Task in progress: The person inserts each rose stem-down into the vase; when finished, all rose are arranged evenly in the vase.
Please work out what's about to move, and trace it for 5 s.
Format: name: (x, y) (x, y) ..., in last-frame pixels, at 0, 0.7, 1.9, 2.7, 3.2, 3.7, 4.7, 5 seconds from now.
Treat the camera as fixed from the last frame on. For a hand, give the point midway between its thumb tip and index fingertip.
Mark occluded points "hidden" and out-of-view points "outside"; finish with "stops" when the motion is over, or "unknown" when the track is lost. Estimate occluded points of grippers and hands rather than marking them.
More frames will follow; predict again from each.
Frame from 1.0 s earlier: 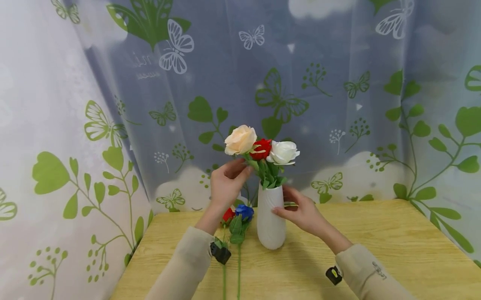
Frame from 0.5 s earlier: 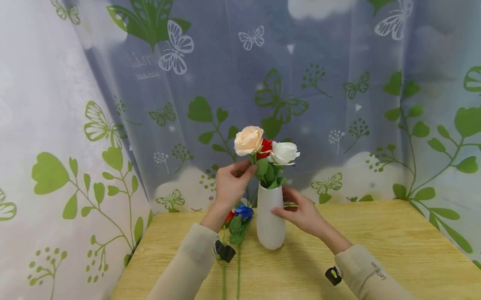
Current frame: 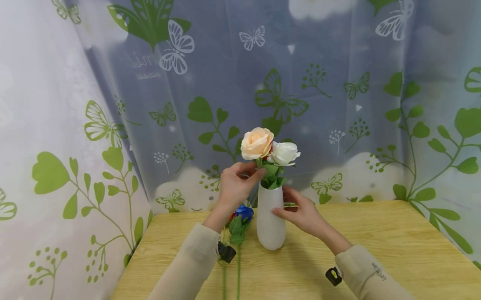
left hand: (260, 168) (265, 177) (259, 177) (231, 203) (225, 225) (225, 240) (225, 245) (225, 246)

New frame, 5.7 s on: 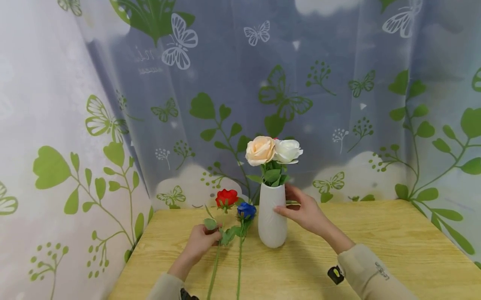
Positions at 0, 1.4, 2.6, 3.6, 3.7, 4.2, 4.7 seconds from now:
red rose: (226, 198) (219, 165) (152, 146) (129, 154) (129, 151) (147, 142) (166, 138)
left hand: (223, 228) (219, 198) (196, 172) (192, 164) (192, 162) (207, 161) (222, 161)

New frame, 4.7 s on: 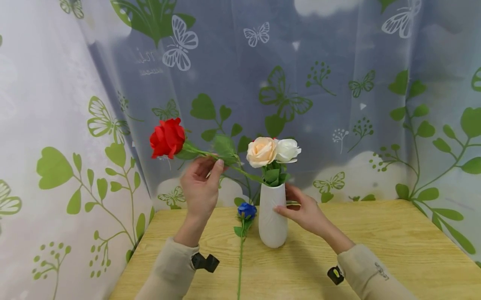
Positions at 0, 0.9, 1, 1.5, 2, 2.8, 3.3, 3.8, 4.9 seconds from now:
red rose: (167, 138) (210, 137) (214, 137) (239, 139) (240, 143) (244, 141) (245, 141) (249, 151) (246, 154)
left hand: (222, 162) (247, 165) (249, 166) (260, 170) (263, 177) (257, 169) (259, 163) (258, 177) (248, 172)

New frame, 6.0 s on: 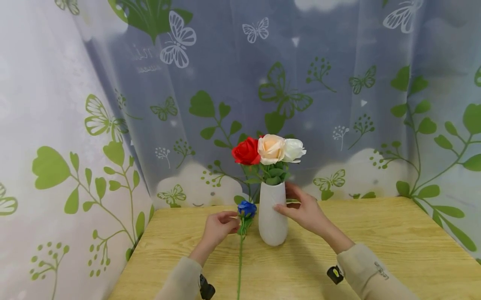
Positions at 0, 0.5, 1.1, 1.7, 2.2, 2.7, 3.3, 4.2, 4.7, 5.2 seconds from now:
blue rose: (247, 209) (247, 209) (246, 209) (250, 210) (238, 208) (235, 197) (216, 173) (162, 158) (157, 158) (150, 158)
left hand: (238, 214) (241, 228) (242, 233) (241, 233) (240, 232) (239, 220) (231, 203) (205, 172) (211, 167) (211, 164)

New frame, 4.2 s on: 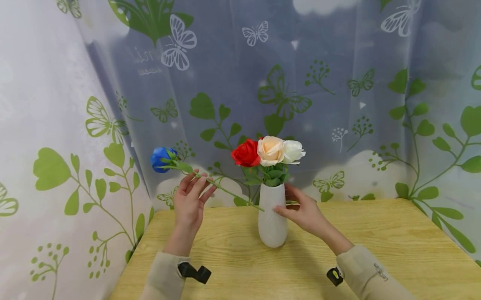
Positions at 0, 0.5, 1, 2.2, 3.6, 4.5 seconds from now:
blue rose: (163, 159) (158, 159) (151, 159) (210, 141) (224, 143) (240, 149)
left hand: (205, 173) (211, 168) (211, 166) (251, 168) (259, 177) (263, 174)

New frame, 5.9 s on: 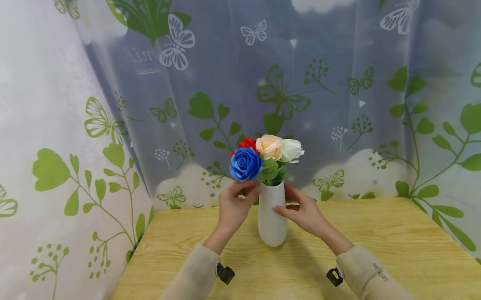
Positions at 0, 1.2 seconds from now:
blue rose: (246, 164) (261, 170)
left hand: (259, 185) (266, 177)

